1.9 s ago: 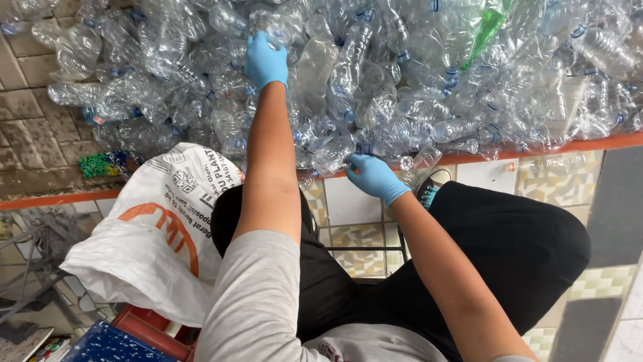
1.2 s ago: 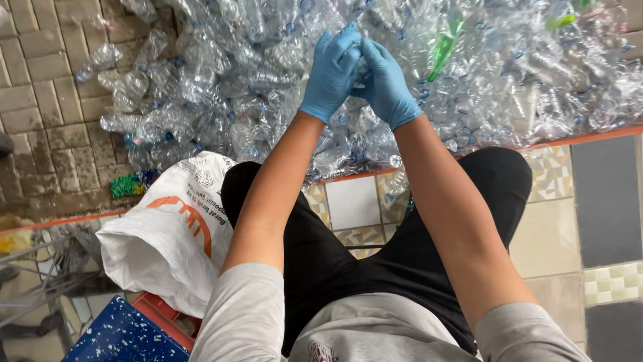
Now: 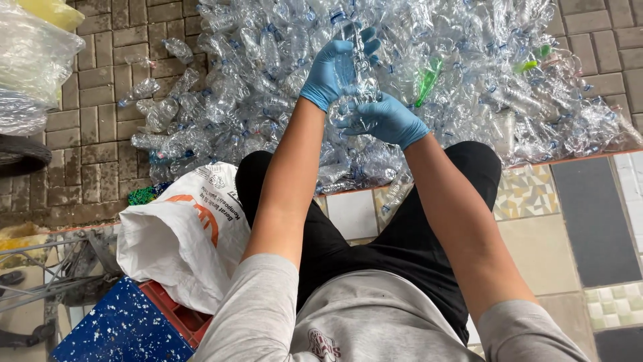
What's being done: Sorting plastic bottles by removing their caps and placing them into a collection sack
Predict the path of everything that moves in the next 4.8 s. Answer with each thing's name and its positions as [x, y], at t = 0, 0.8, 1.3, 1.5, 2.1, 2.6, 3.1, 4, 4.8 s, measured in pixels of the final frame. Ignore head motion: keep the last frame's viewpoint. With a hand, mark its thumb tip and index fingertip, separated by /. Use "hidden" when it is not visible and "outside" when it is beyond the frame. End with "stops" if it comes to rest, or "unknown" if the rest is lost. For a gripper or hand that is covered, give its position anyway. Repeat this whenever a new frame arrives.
clear plastic bottle with blue neck ring: [352, 70] [351, 68] [354, 70] [355, 73] [356, 71] [358, 82] [358, 76] [359, 71] [371, 57]
left hand: [349, 47]/[364, 24] [359, 28]/[356, 32] [364, 35]/[359, 42] [359, 41]/[352, 55] [356, 36]/[359, 14] [326, 32]/[366, 17] [354, 17]/[357, 31] [357, 24]/[360, 35] [352, 23]/[364, 16]
right hand: [362, 109]/[354, 104] [345, 106]/[351, 98] [345, 107]/[359, 96] [355, 101]/[366, 104] [354, 107]/[356, 104] [376, 113]/[370, 118] [361, 98]/[360, 106] [356, 90]/[363, 88] [364, 69]/[375, 43]

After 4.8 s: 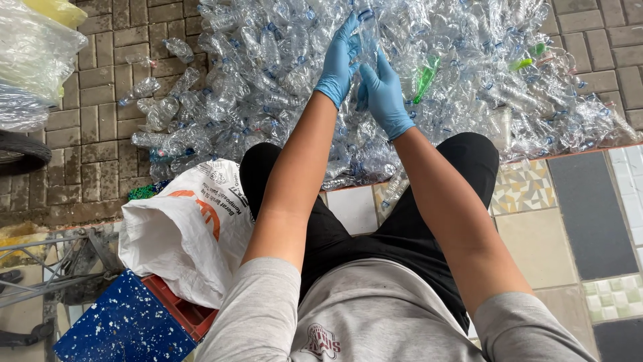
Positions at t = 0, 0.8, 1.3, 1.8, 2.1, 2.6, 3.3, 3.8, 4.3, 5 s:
clear plastic bottle with blue neck ring: [369, 55] [354, 78] [354, 78] [348, 80] [347, 76] [357, 77] [353, 78] [352, 80] [351, 69] [353, 61]
left hand: [350, 21]/[361, 16] [360, 46]/[362, 60] [355, 37]/[360, 55] [340, 35]/[350, 48] [342, 32]/[346, 39] [359, 30]/[356, 45] [342, 26]/[350, 55] [351, 35]/[354, 66] [341, 25]/[350, 40] [337, 18]/[344, 20]
right hand: [362, 67]/[372, 41] [357, 82]/[354, 82] [350, 91]/[363, 63] [354, 101]/[350, 72] [348, 100]/[369, 68] [354, 110]/[346, 96] [347, 102]/[357, 94] [354, 99]/[361, 89] [351, 100]/[359, 55] [368, 69]/[372, 55]

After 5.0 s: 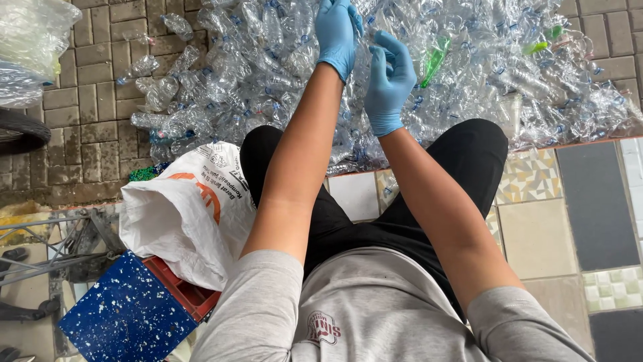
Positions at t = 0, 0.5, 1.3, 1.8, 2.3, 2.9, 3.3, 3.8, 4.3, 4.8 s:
clear plastic bottle with blue neck ring: [360, 42] [368, 42] [370, 33] [366, 39] [359, 45] [306, 49] [225, 87] [151, 183] [140, 206] [147, 226]
left hand: outside [356, 8]/outside outside [348, 3]/[374, 17] [345, 12]/[368, 19] [290, 23]/[311, 41] [213, 65]/[230, 74] [112, 183]/[109, 181] [103, 223]/[106, 215] [135, 227]/[126, 231]
right hand: [376, 52]/[380, 36] [380, 30]/[381, 9] [361, 27]/[364, 7] [365, 18]/[359, 28] [354, 27]/[350, 31] [312, 51]/[312, 18] [307, 70]/[299, 38] [292, 98]/[279, 76] [289, 116]/[278, 97] [293, 125]/[278, 108]

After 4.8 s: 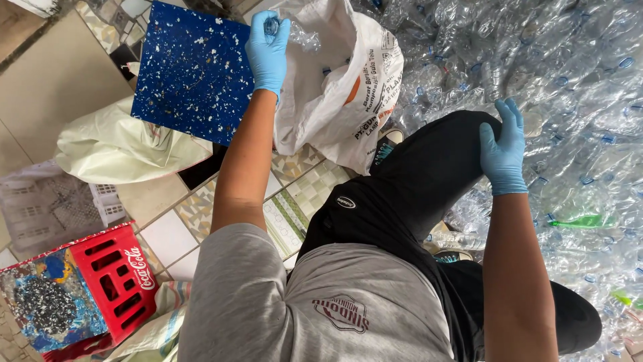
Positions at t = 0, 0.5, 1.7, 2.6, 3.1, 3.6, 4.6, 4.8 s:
clear plastic bottle with blue neck ring: hidden hidden hidden [519, 152] [563, 157] [587, 170] [584, 180] [575, 170]
left hand: [288, 24]/[280, 16] [290, 29]/[276, 10] [469, 132]/[485, 115] [542, 136]/[539, 131] [596, 145]/[607, 143] outside/[631, 157] outside/[608, 174] [641, 174]/[631, 143]
right hand: [485, 129]/[498, 103] [488, 123]/[502, 99] [456, 177]/[461, 173] [481, 164]/[533, 175] [513, 170]/[561, 173] [530, 179]/[558, 186] [534, 187]/[549, 185] [529, 182]/[549, 175]

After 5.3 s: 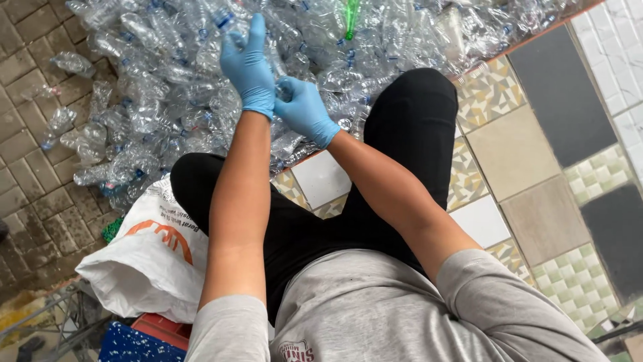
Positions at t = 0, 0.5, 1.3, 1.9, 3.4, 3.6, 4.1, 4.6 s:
clear plastic bottle with blue neck ring: [256, 65] [261, 79] [271, 76] [268, 76] [266, 75] [266, 76] [266, 77] [263, 70]
left hand: [253, 21]/[250, 46] [241, 48]/[246, 29] [259, 35]/[265, 44] [256, 39]/[256, 44] [241, 37]/[245, 41] [240, 41]/[245, 45] [246, 44]/[248, 45] [229, 49]/[253, 17]
right hand: [273, 100]/[276, 96] [283, 108]/[276, 120] [279, 109]/[281, 97] [278, 106]/[283, 100] [276, 93]/[284, 80] [275, 90]/[285, 77] [271, 94]/[284, 86] [276, 102]/[281, 110]

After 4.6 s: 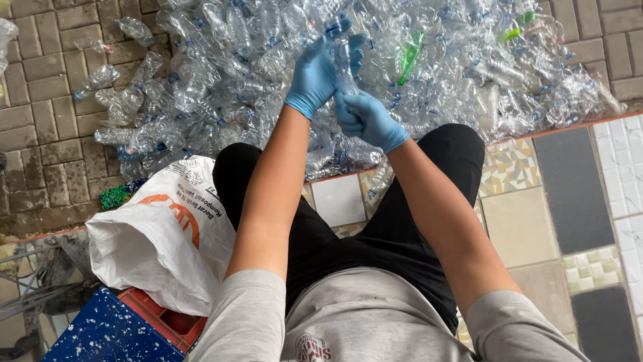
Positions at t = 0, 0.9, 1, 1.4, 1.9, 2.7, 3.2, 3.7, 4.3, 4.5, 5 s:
left hand: [323, 41]/[348, 24] [335, 42]/[334, 36] [337, 40]/[336, 34] [336, 37]/[337, 34] [335, 45]/[339, 40] [332, 33]/[348, 23] [338, 28]/[340, 30] [336, 25]/[339, 20] [332, 24]/[333, 22] [332, 27]/[333, 22] [337, 29]/[338, 25]
right hand: [345, 99]/[348, 106] [331, 99]/[339, 80] [335, 100]/[343, 77] [338, 92]/[348, 72] [334, 90]/[348, 89] [347, 102]/[342, 110] [339, 93]/[339, 74] [339, 83]/[347, 64] [339, 74]/[349, 71] stops

